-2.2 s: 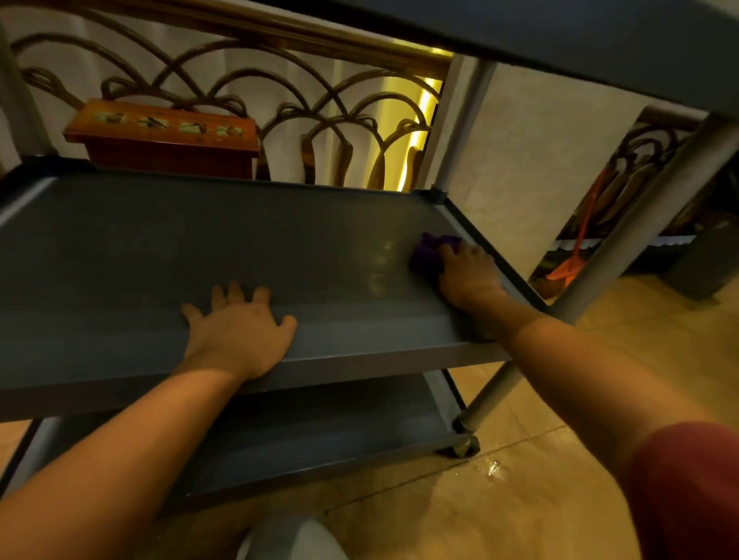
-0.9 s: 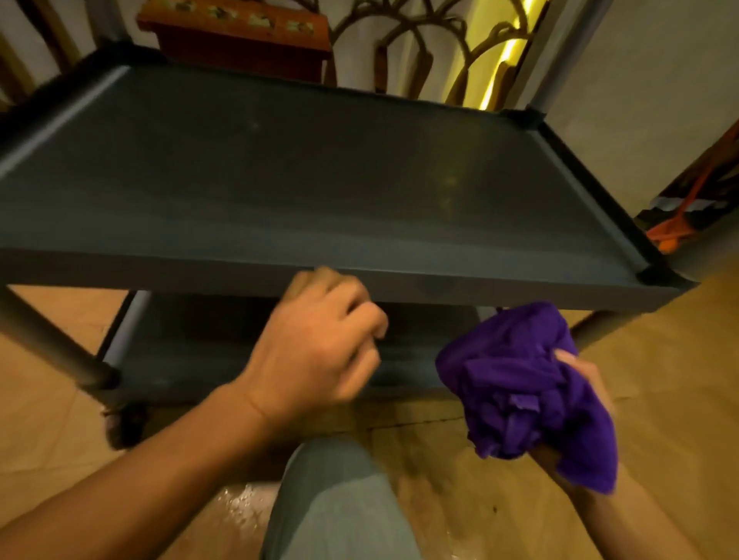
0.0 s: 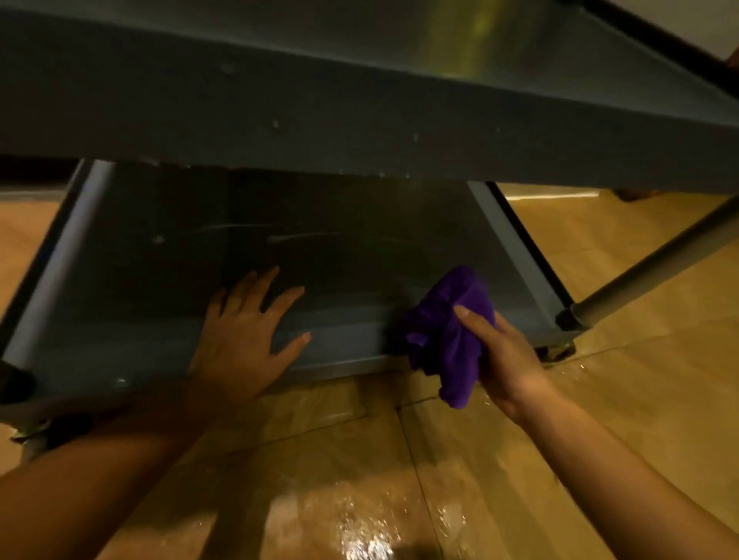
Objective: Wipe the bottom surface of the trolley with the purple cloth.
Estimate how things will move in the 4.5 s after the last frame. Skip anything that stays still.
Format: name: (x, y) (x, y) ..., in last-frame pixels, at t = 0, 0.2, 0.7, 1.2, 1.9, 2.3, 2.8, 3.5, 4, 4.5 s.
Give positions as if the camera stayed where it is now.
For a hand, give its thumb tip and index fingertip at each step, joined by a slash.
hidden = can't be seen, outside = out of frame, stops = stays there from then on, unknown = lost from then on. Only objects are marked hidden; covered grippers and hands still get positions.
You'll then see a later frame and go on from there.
purple cloth: (448, 333) (432, 285) (423, 226) (417, 237) (372, 209) (196, 217) (121, 229) (87, 327) (102, 357) (185, 313)
left hand: (306, 334)/(297, 290) (286, 317)/(272, 269) (277, 311)/(264, 266) (292, 331)/(262, 269) (197, 331)/(149, 281) (168, 344)/(117, 290) (155, 383)/(104, 319) (46, 366)/outside (92, 371)/(50, 320) (158, 412)/(134, 350)
right hand: (454, 311)/(448, 301) (433, 284)/(444, 258) (424, 231)/(429, 221) (411, 225)/(420, 218) (352, 223)/(374, 205) (212, 228)/(218, 199) (124, 249)/(135, 215) (128, 335)/(89, 322) (88, 384)/(76, 363) (201, 313)/(183, 292)

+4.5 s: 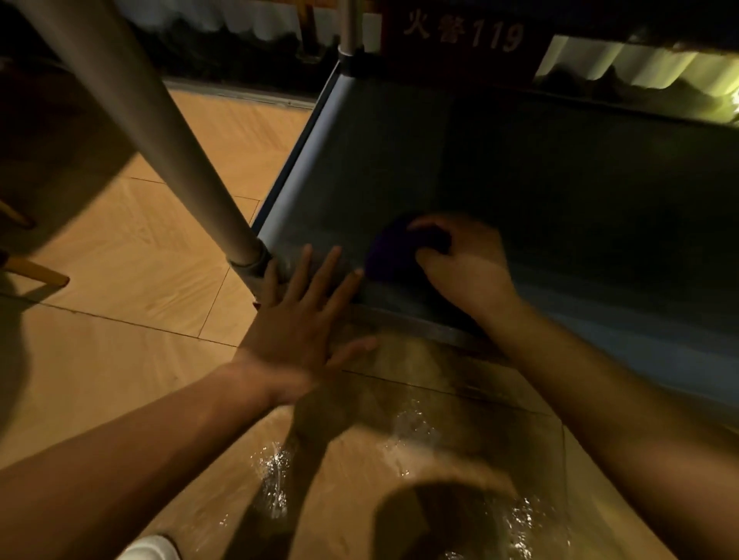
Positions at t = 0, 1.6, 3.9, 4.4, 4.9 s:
purple cloth: (404, 246) (334, 278) hidden (685, 321) outside
right hand: (419, 251)/(408, 225) (348, 280)/(334, 238) unknown

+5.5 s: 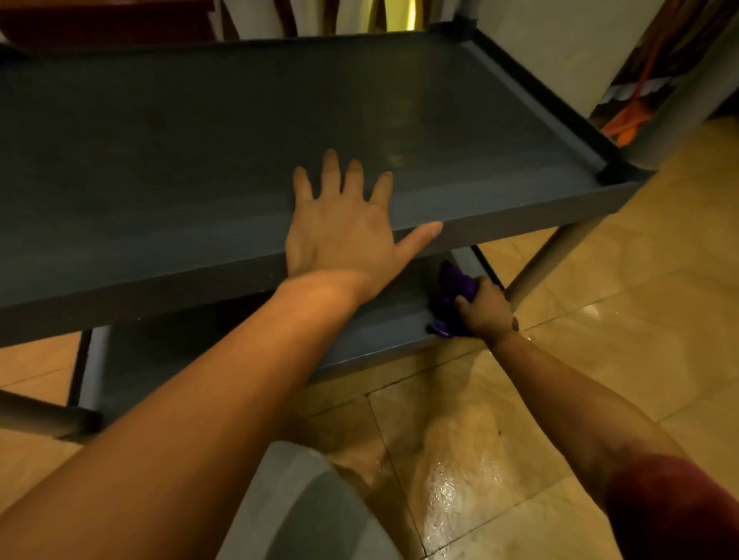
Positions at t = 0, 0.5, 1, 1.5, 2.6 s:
purple cloth: (453, 296) (527, 350) hidden hidden outside
left hand: (436, 220)/(383, 170) (498, 232)/(460, 256) unknown
right hand: (459, 296)/(472, 287) (563, 292)/(538, 300) unknown

